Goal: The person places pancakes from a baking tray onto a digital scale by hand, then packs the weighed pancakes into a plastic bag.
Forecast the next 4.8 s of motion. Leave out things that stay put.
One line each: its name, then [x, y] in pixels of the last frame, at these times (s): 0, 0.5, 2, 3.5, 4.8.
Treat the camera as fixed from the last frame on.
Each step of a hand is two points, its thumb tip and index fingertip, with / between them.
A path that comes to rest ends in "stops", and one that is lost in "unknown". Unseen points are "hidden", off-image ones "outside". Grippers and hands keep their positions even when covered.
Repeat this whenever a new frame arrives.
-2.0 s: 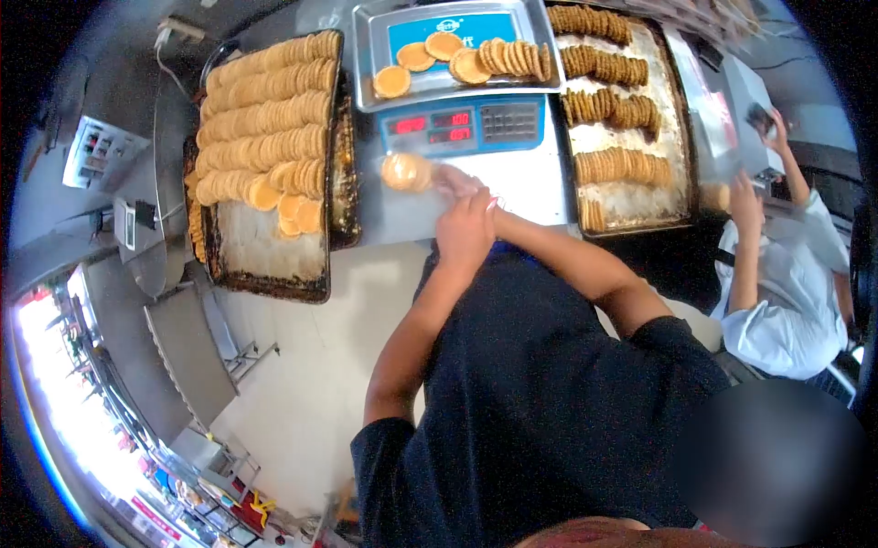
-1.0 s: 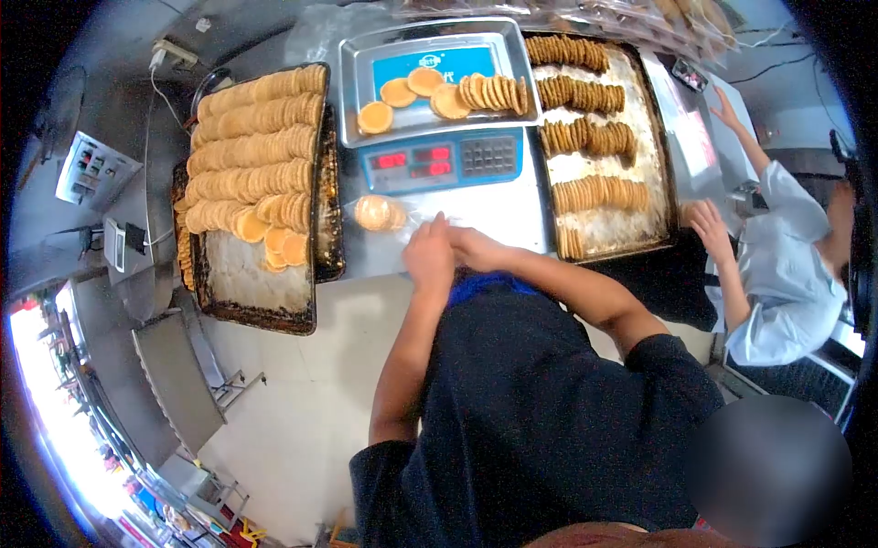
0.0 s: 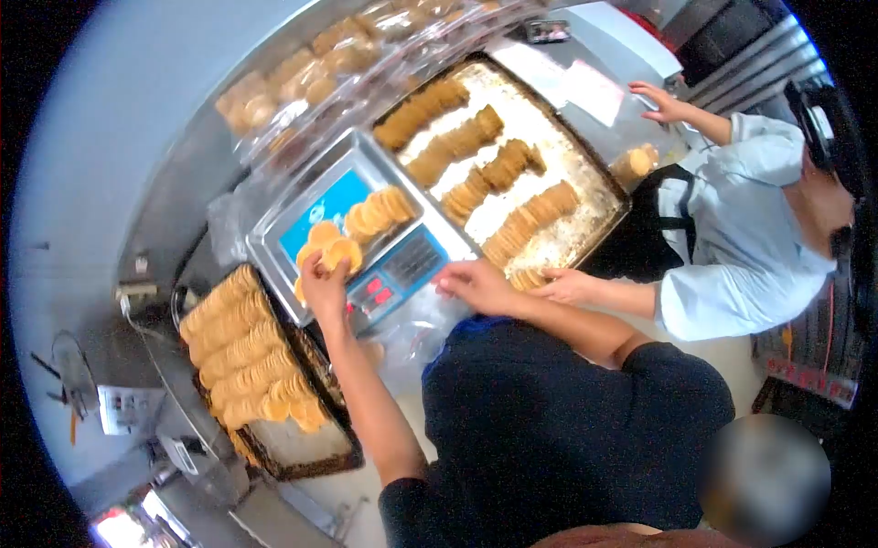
tall stack of pancakes: [380, 211] [380, 211] [380, 211] [374, 218] [381, 278]
round golden pancake: [339, 255] [425, 282] [443, 184] [346, 193] [346, 193]
left hand: [346, 261]/[324, 252] [394, 319]/[392, 315] [402, 297]/[402, 284] [386, 237]/[347, 223] [315, 288]/[340, 243]
right hand: [442, 283]/[436, 284] [418, 291]/[415, 278] [444, 187]/[447, 173] [387, 220]/[350, 195] [393, 288]/[359, 266]

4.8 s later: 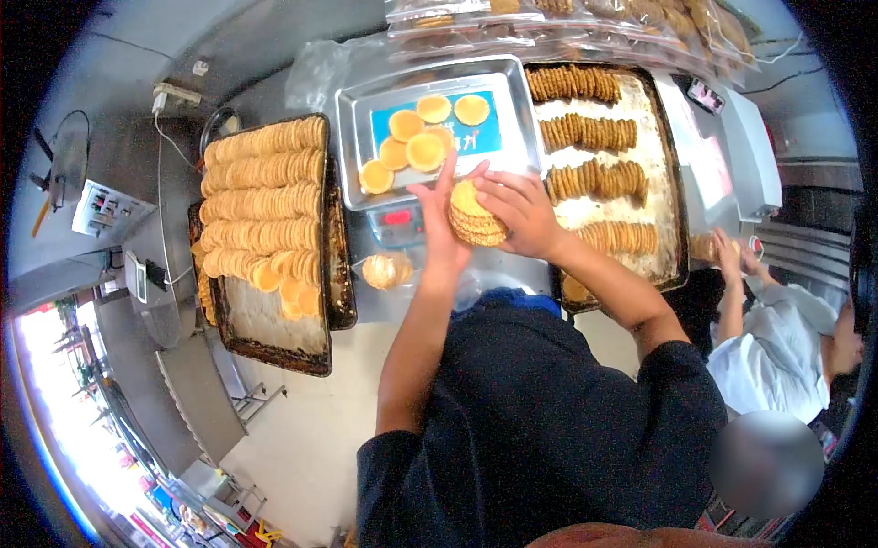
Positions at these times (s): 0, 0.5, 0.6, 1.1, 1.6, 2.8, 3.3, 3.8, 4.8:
clear plastic bag of pancakes: [391, 271] [391, 271] [391, 271] [391, 271] [391, 271] [391, 271] [335, 356] [390, 316] [404, 318]
tall stack of pancakes: [477, 212] [495, 176] [496, 184] [502, 190] [499, 174] [463, 203] [518, 262] [480, 297] [437, 289]
left hand: [410, 184]/[458, 155] [430, 154]/[429, 117] [435, 161]/[449, 116] [429, 170]/[431, 151] [461, 171]/[457, 149] [443, 189]/[456, 181] [423, 291]/[426, 299] [453, 303]/[445, 298] [468, 317]/[463, 319]
right hand: [485, 230]/[478, 192] [491, 196]/[499, 159] [493, 201]/[501, 165] [502, 213]/[511, 173] [503, 203]/[500, 155] [469, 229]/[470, 175] [530, 276]/[515, 241] [490, 301]/[478, 282] [445, 292]/[438, 286]

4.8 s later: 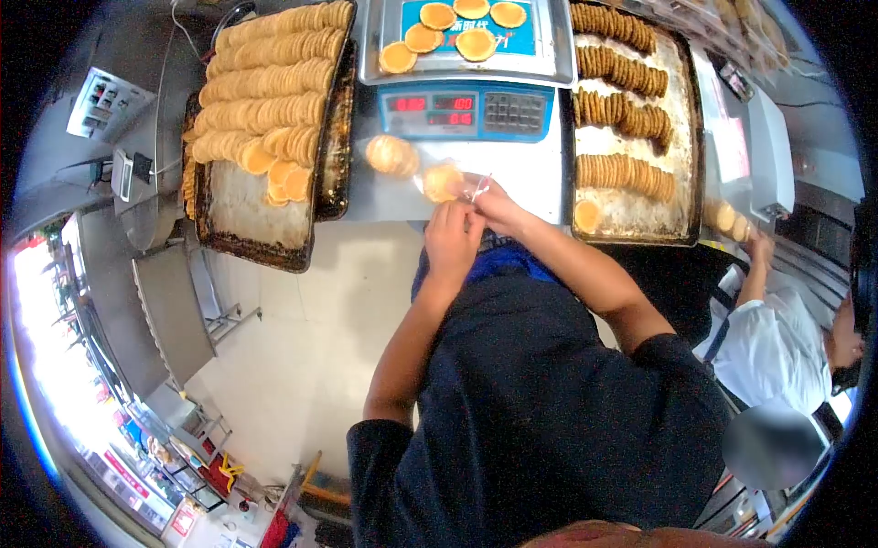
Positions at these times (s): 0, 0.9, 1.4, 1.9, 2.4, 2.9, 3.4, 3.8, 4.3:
clear plastic bag of pancakes: [412, 166] [406, 165] [405, 161] [403, 157] [404, 161] [407, 161] [409, 161] [408, 161] [392, 159]
tall stack of pancakes: [443, 182] [417, 173] [418, 165] [407, 167] stops
small bunch of pancakes: [425, 38] [425, 38] [425, 38] [425, 38] [428, 27] [418, 45] [398, 55] [414, 36] [444, 128]
left hand: [475, 213]/[470, 212] [466, 201]/[462, 196] [472, 192]/[467, 183] [428, 181]/[414, 204] [378, 183]/[380, 210] [380, 180]/[385, 203] [380, 175]/[387, 196] [379, 175]/[389, 195] [400, 114]/[440, 103]
right hand: [452, 185]/[444, 181] [444, 202]/[442, 160] [453, 199]/[444, 176] [471, 48]/[486, 30] [442, 25]/[434, 6] [437, 41]/[431, 25] [402, 54]/[371, 25] [415, 46]/[413, 24] [447, 144]/[441, 100]

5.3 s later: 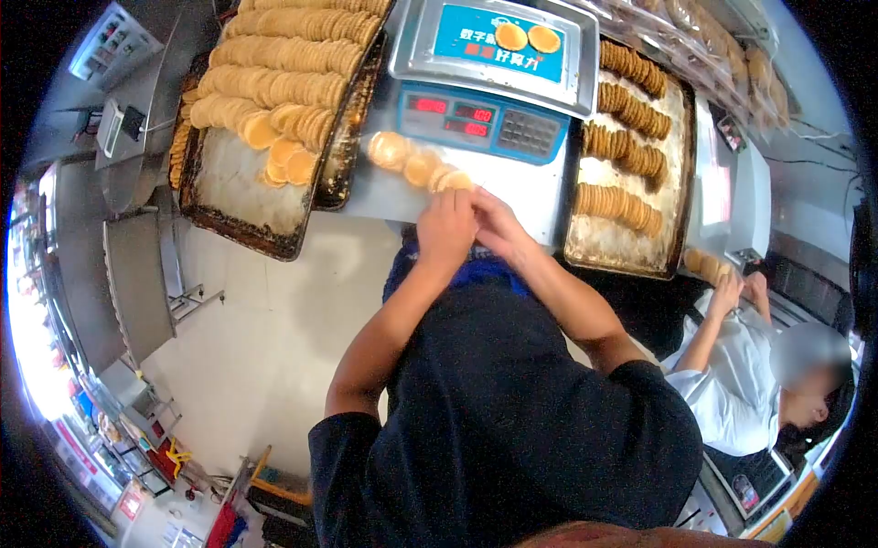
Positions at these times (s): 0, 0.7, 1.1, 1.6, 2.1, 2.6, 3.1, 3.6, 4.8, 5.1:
clear plastic bag of pancakes: [418, 164] [418, 162] [415, 161] [417, 166] [424, 164] [421, 165] [427, 167] [432, 169] [425, 176] [448, 177]
small bunch of pancakes: [451, 182] [440, 169] [436, 170] [429, 173] hidden hidden hidden hidden hidden hidden
round golden pancake: [545, 38] [545, 38] [545, 38] [545, 38] [545, 38] [552, 30] [543, 172] [473, 182] hidden hidden
left hand: [469, 207]/[464, 195] [482, 215]/[478, 182] [477, 209]/[475, 199] [492, 208]/[487, 198] [454, 206]/[458, 144] [439, 183]/[451, 156] [438, 194]/[471, 142] [516, 221]/[499, 192] [492, 202]/[498, 176] [409, 183]/[399, 155]
right hand: [466, 194]/[455, 186] [469, 176]/[452, 173] [467, 183]/[455, 180] [466, 177]/[452, 180] [532, 165]/[528, 161] [557, 41]/[558, 35] [549, 173]/[549, 171] [489, 198]/[481, 196] [455, 196]/[452, 187] [531, 112]/[529, 101]

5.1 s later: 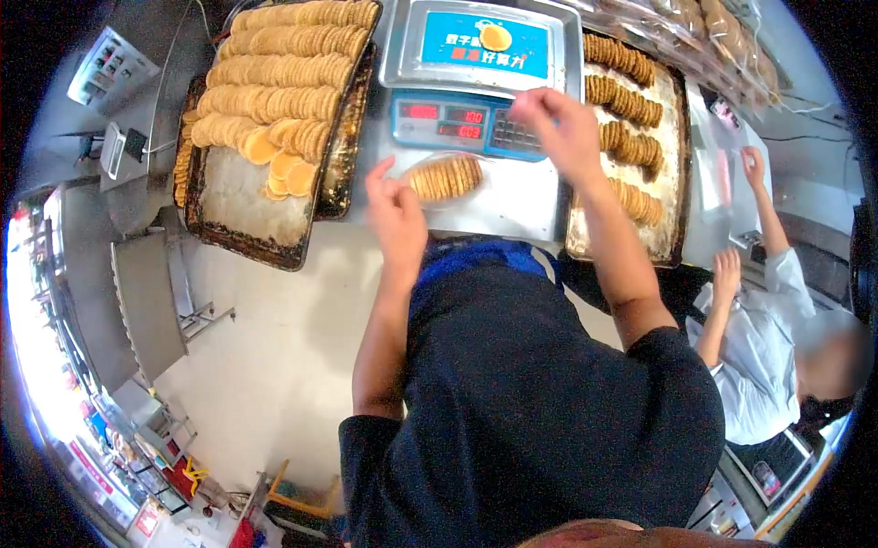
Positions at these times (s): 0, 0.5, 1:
left hand: [404, 186]/[393, 160] [417, 179]/[406, 158] [410, 163]/[407, 146]
right hand: [516, 108]/[514, 98] [488, 44]/[497, 38] [482, 54]/[485, 40]

